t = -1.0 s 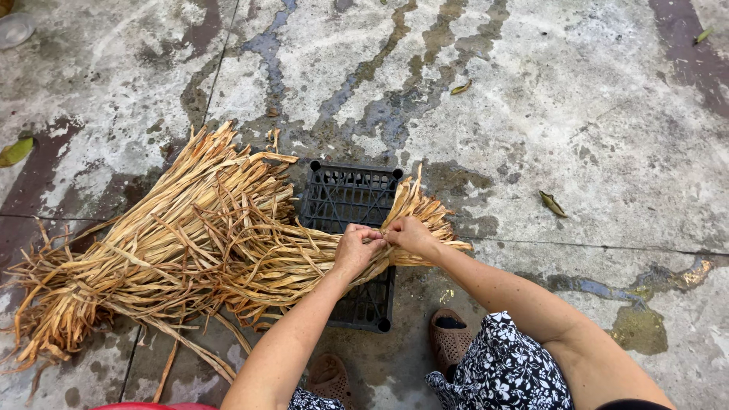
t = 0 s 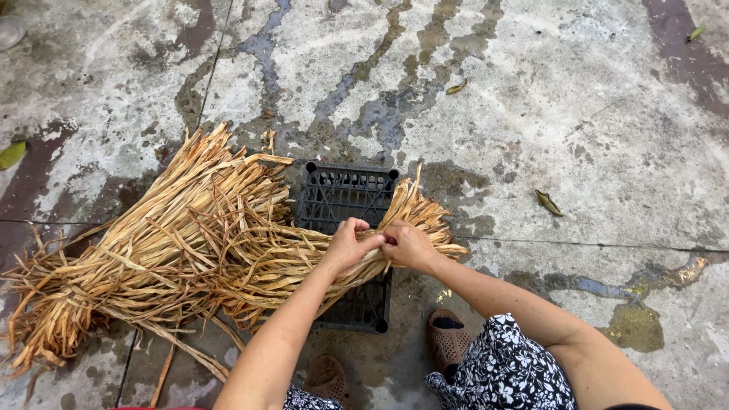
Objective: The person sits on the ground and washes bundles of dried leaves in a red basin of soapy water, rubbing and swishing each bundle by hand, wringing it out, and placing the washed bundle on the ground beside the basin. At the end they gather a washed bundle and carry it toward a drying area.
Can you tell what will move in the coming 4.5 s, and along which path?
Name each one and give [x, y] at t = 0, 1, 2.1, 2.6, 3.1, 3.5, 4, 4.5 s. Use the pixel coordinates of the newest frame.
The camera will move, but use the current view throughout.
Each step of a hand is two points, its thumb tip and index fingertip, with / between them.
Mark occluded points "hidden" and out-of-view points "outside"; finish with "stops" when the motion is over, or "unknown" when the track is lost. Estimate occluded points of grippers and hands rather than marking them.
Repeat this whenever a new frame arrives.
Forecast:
tied bundle of dried leaves: [339, 257] [137, 204] [311, 196] [366, 159] [309, 214] [340, 241] [464, 201] outside
left hand: [382, 243]/[364, 227] [164, 208]/[72, 169] [332, 249]/[239, 156] [359, 264]/[305, 160] [349, 276]/[340, 256] [363, 311]/[355, 285] [443, 263]/[428, 227] outside
right hand: [382, 248]/[388, 242] [464, 170]/[453, 164] [329, 258]/[325, 192] [386, 227]/[378, 195] [366, 259]/[360, 209] [385, 297]/[391, 248] [479, 303]/[482, 249] outside

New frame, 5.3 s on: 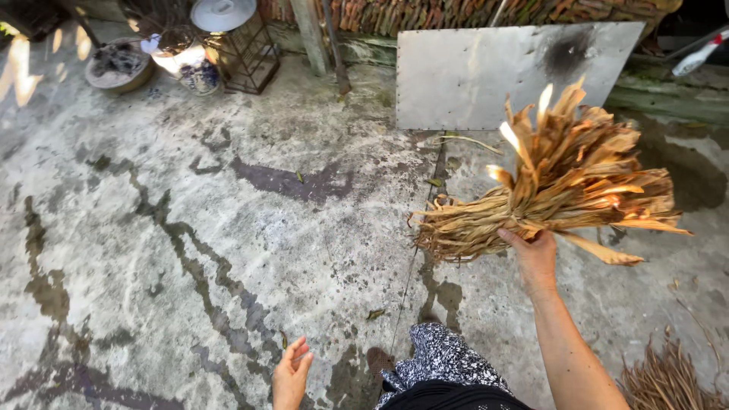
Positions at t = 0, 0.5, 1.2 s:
tied bundle of dried leaves: [541, 196] [560, 117] outside
left hand: [312, 352]/[303, 334] [355, 243]/[351, 231] [349, 128]/[348, 119]
right hand: [501, 234]/[515, 216] [522, 149]/[535, 135] [459, 14]/[473, 5]

